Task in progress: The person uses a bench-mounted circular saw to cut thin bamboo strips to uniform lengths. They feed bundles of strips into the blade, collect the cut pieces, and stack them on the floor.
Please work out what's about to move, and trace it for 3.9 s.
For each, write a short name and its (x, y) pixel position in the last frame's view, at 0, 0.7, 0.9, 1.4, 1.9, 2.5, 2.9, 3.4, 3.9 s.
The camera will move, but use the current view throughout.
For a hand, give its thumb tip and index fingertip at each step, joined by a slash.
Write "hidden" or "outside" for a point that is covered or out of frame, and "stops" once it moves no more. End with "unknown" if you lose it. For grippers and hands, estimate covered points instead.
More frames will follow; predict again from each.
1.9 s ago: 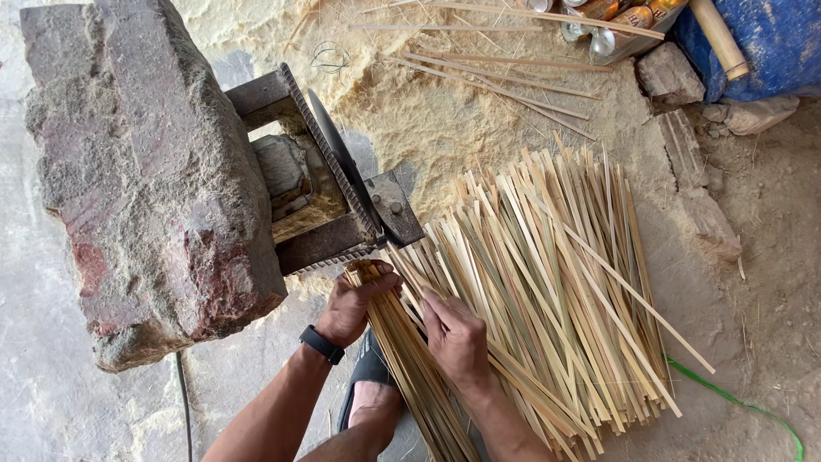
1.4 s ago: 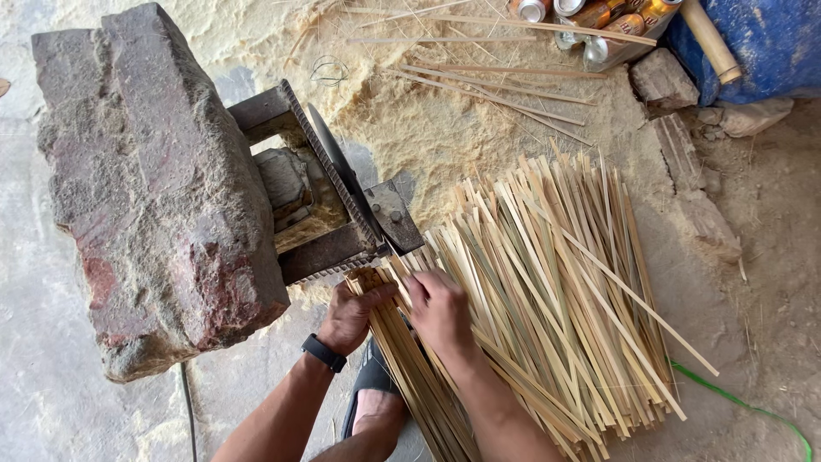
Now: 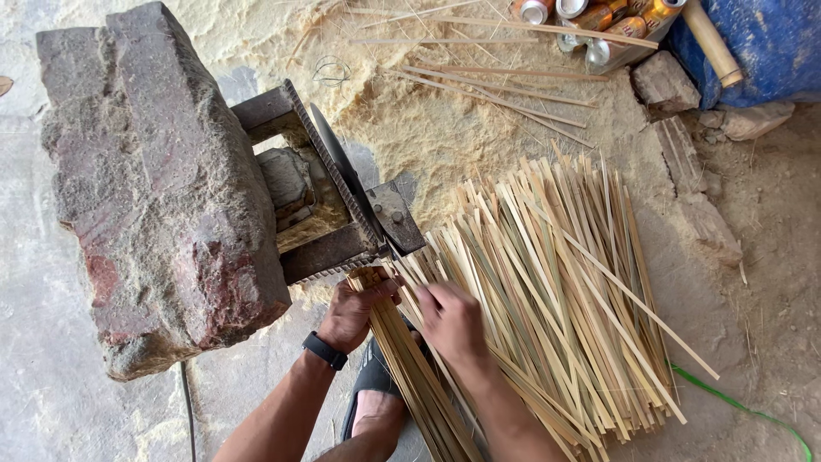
bundle of thin bamboo strips: (410, 366) (411, 365) (412, 366) (412, 369) (412, 368) (409, 368) (413, 371) (417, 369) (425, 375)
left hand: (392, 283)/(392, 277) (394, 286)/(395, 283) (394, 298)/(394, 288) (403, 294)/(402, 285) (401, 300)/(400, 293) (399, 291)/(398, 289) (396, 296)/(398, 291) (391, 294)/(394, 286) (396, 300)/(398, 287)
right hand: (421, 287)/(420, 290) (432, 312)/(430, 299) (417, 283)/(414, 280) (427, 331)/(429, 316) (432, 306)/(427, 299) (433, 320)/(444, 302) (435, 318)/(432, 311) (424, 296)/(421, 300) (470, 320)/(490, 301)

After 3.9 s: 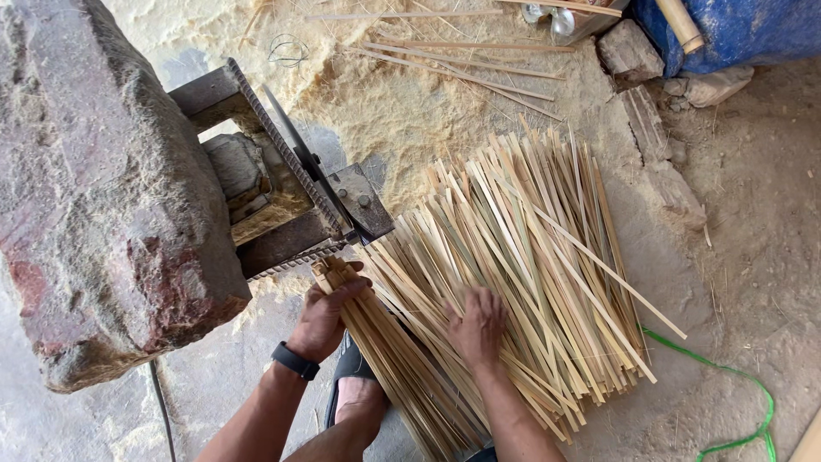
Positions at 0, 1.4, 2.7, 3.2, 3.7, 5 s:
large pile of bamboo strips: (523, 276) (560, 266) stops
single thin bamboo strip: hidden hidden hidden (466, 316) (483, 336) (483, 336)
left hand: (358, 286)/(360, 272) (371, 299)/(374, 293) (371, 288)/(377, 280) (361, 280)/(367, 272) (366, 289)/(370, 286) (362, 280)/(365, 275)
right hand: (440, 301)/(461, 281) (493, 317)/(507, 280) (400, 285)/(400, 271) (449, 300)/(451, 293) (426, 306)/(423, 299) (398, 306)/(395, 298)

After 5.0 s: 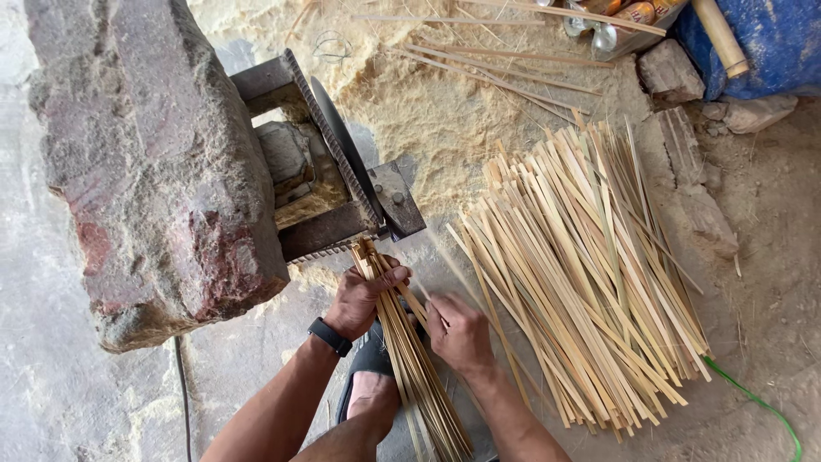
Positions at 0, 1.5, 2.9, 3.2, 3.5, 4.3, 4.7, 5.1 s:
right hand: (430, 301)/(428, 293) (428, 316)/(442, 297) (471, 351)/(484, 331) (501, 311)/(518, 286) (425, 303)/(424, 292) (444, 296)/(446, 283) (424, 285)/(424, 272) (431, 291)/(430, 278)

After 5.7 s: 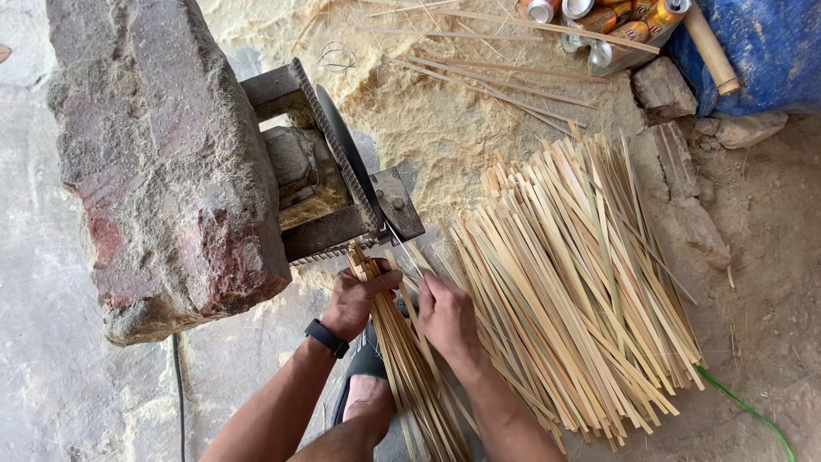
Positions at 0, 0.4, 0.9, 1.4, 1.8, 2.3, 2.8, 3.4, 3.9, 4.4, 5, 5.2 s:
left hand: (397, 277)/(397, 277) (393, 273)/(394, 273) (396, 281)/(397, 265) (398, 276)/(398, 271) (390, 266)/(394, 271) (390, 268)/(389, 262) (391, 279)/(394, 269) (389, 273)/(393, 267) (383, 265)/(385, 264) (384, 264)/(387, 257) (392, 274)/(384, 273) (387, 269)/(385, 271)
right hand: (424, 283)/(421, 274) (416, 278)/(413, 276) (420, 277)/(415, 273) (417, 317)/(422, 304) (428, 295)/(426, 285) (424, 290)/(425, 278) (406, 268)/(405, 270) (425, 305)/(423, 295) (400, 261)/(399, 262) (423, 299)/(422, 285) (422, 308)/(433, 289) (414, 302)/(411, 295)

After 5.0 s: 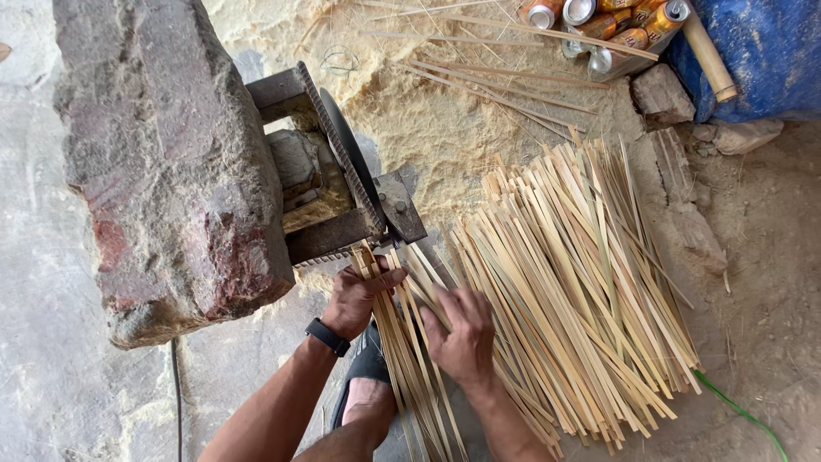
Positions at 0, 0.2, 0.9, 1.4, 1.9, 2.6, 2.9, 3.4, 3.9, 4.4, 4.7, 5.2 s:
left hand: (399, 276)/(391, 276) (395, 271)/(392, 273) (402, 274)/(398, 270) (398, 286)/(397, 281) (399, 278)/(403, 266) (401, 271)/(405, 264) (398, 285)/(400, 272) (399, 275)/(400, 270) (376, 261)/(380, 259) (398, 275)/(396, 282) (412, 271)/(412, 268) (394, 289)/(394, 274)
right hand: (429, 311)/(440, 292) (420, 305)/(417, 298) (433, 315)/(431, 305) (404, 265)/(405, 256) (431, 292)/(429, 282) (431, 306)/(428, 296) (409, 268)/(410, 257) (422, 308)/(420, 303) (420, 274)/(422, 274) (433, 285)/(435, 284) (437, 304)/(438, 288) (416, 276)/(414, 261)

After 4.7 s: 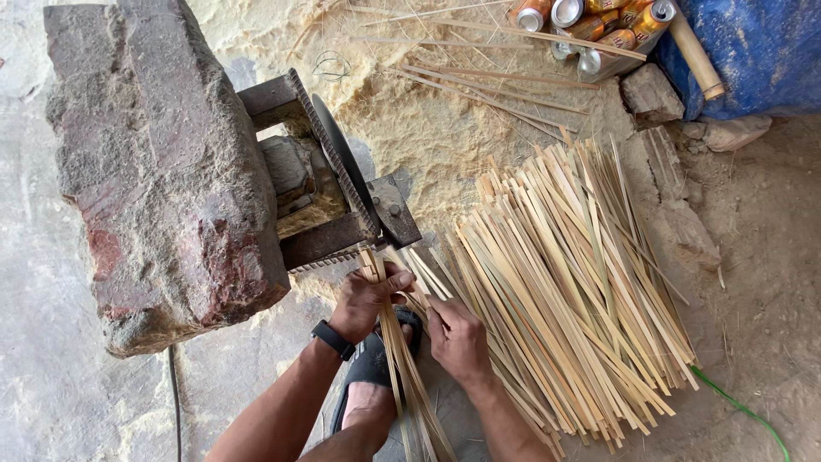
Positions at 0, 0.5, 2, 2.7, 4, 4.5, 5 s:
left hand: (405, 275)/(405, 272) (387, 293)/(388, 278) (390, 282)/(395, 278) (395, 279)/(399, 273) (387, 278)/(398, 277) (394, 281)/(398, 279) (400, 278)/(406, 284)
right hand: (431, 307)/(432, 291) (410, 279)/(407, 265) (410, 279)/(409, 273) (437, 302)/(434, 286) (432, 309)/(430, 300) (410, 272)/(409, 260) (431, 295)/(428, 280)

